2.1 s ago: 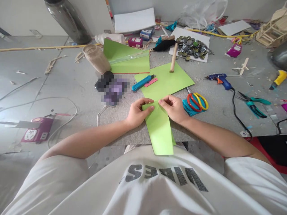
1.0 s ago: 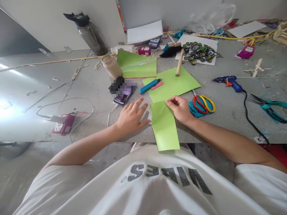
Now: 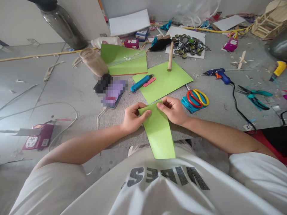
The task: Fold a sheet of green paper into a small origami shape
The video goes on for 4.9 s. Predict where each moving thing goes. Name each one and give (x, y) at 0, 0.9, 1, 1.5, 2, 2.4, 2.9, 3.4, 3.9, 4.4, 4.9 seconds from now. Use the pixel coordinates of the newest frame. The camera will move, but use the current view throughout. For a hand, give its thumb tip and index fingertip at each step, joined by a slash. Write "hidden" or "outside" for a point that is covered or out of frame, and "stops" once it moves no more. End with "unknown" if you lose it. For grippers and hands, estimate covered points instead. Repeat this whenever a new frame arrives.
folded green paper sheet: (158, 130) (159, 128) (159, 128) (161, 128) (160, 130) (159, 130) (158, 128) (159, 124) (155, 122) (158, 121) (156, 120)
left hand: (154, 110)/(145, 113) (152, 107)/(145, 106) (152, 107)/(145, 105) (152, 109)/(147, 105) (151, 110)/(149, 105) (152, 111)/(151, 106) (145, 104)/(140, 100) (153, 107)/(148, 107) (148, 103)/(143, 109) (150, 105)/(144, 109) (150, 105)/(142, 109)
right hand: (151, 107)/(160, 109) (153, 102)/(160, 109) (154, 101)/(160, 109) (154, 103)/(159, 108) (152, 108)/(159, 107) (155, 106)/(160, 108) (160, 103)/(161, 107) (162, 99)/(162, 103) (161, 97)/(164, 102) (166, 96)/(165, 101) (167, 95)/(166, 99)

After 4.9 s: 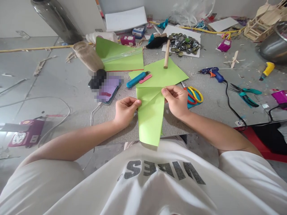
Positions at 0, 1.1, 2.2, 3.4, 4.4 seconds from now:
folded green paper sheet: (150, 115) (144, 109) (136, 97) (144, 108) (151, 118)
left hand: (145, 99)/(137, 105) (145, 101)/(141, 104) (133, 94)/(132, 94) (147, 103)/(142, 98) (152, 109)/(140, 100)
right hand: (161, 88)/(161, 94) (155, 101)/(157, 101) (146, 113)/(154, 112) (157, 93)/(158, 90) (152, 104)/(157, 108)

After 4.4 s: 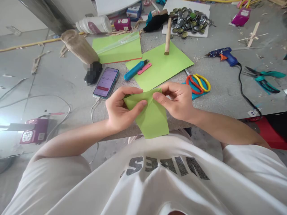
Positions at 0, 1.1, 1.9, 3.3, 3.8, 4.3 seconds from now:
folded green paper sheet: (150, 112) (151, 112) (156, 111) (155, 110) stops
left hand: (151, 102)/(137, 93) (148, 101)/(145, 93) (131, 91)/(122, 85) (142, 88)/(134, 95) (145, 91)/(134, 101) (147, 92)/(137, 100)
right hand: (149, 96)/(157, 101) (154, 91)/(155, 96) (164, 89)/(161, 95) (166, 83)/(165, 89) (164, 83)/(163, 88) (163, 82)/(164, 88)

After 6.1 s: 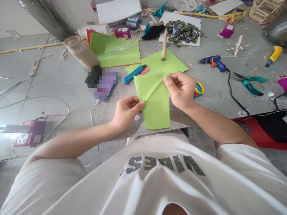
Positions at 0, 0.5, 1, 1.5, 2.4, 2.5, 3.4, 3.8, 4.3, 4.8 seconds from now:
folded green paper sheet: (154, 100) (155, 101) (156, 99) (158, 96) (166, 84) (169, 81) (155, 100) (160, 115) (153, 109) (151, 99)
left hand: (148, 102)/(143, 104) (148, 102)/(141, 104) (148, 105)/(142, 103) (154, 106)/(144, 108) (155, 116)/(149, 113) (154, 116)/(149, 113) (140, 96)/(135, 87) (148, 105)/(148, 98) (139, 88)/(135, 97) (133, 79)/(128, 91)
right hand: (164, 76)/(164, 87) (165, 76)/(165, 87) (167, 75)/(167, 86) (172, 71)/(170, 82) (186, 62)/(178, 72) (189, 61)/(181, 69) (170, 74)/(169, 69) (148, 102)/(154, 106) (149, 98)/(158, 102) (171, 95)/(175, 88)

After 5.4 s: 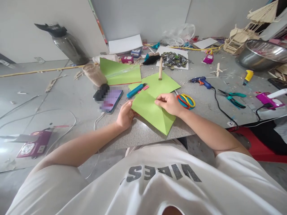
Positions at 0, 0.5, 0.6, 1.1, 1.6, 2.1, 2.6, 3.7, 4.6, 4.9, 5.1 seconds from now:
folded green paper sheet: (154, 112) (151, 110) (151, 110) (152, 111) (151, 115) (158, 122) (159, 122) (160, 122) (159, 122) stops
left hand: (135, 99)/(137, 104) (145, 107)/(138, 110) (145, 108)/(139, 111) (146, 109)/(140, 112) (135, 105)/(133, 98) (144, 111)/(143, 107) (145, 112)/(143, 109) (145, 114)/(145, 109) (146, 110)/(144, 107) (144, 108)/(142, 106) (144, 107)/(142, 106)
right hand: (148, 103)/(156, 105) (149, 108)/(153, 104) (149, 109)/(151, 105) (146, 108)/(150, 106) (147, 115)/(148, 111) (149, 113)/(152, 109) (146, 112)/(154, 110) (146, 112)/(153, 109) (146, 105)/(153, 108) unknown

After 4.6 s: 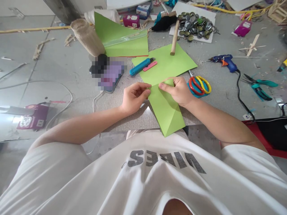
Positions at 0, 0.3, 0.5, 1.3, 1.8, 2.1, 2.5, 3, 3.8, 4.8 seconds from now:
folded green paper sheet: (166, 107) (165, 106) (164, 106) (162, 102) (160, 98) (159, 92) (155, 88) (150, 83) (147, 81) (156, 85)
left hand: (152, 92)/(149, 88) (150, 89)/(147, 87) (150, 88)/(147, 87) (149, 85)/(144, 85) (143, 82)/(140, 82) (140, 79)/(137, 79) (134, 74)/(132, 75) (128, 67)/(125, 69) (127, 66)/(123, 68) (151, 91)/(152, 90)

